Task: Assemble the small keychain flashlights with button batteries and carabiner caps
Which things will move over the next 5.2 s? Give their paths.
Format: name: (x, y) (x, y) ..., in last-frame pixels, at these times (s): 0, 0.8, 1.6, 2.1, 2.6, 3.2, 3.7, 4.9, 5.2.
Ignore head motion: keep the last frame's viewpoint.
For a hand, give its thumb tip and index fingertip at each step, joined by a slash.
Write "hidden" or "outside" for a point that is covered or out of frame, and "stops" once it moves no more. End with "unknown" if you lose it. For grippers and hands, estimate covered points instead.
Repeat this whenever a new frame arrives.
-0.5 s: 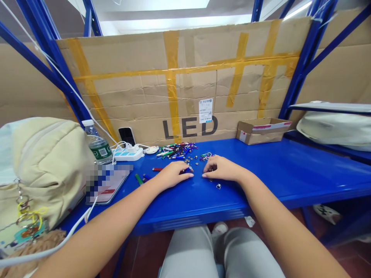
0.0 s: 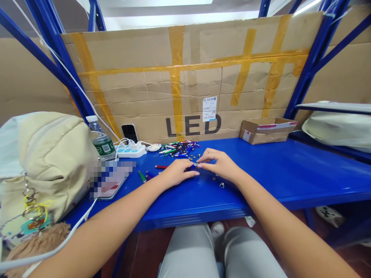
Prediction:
silver button battery: hidden (213, 178) (195, 168) hidden hidden hidden hidden hidden hidden
left hand: (199, 174)/(199, 170) (197, 174)/(197, 171) (200, 175)/(195, 177) (198, 173)/(198, 171) (197, 174)/(197, 171) (199, 174)/(197, 174) (196, 171)/(195, 169) (198, 171)/(196, 172) (200, 172)/(200, 169)
right hand: (199, 164)/(197, 163) (212, 176)/(211, 173) (195, 168)/(194, 167) (215, 160)/(217, 163) (215, 170)/(217, 170) (196, 167)/(196, 168) (214, 170)/(217, 171) (199, 168)/(194, 157) (200, 168)/(196, 158)

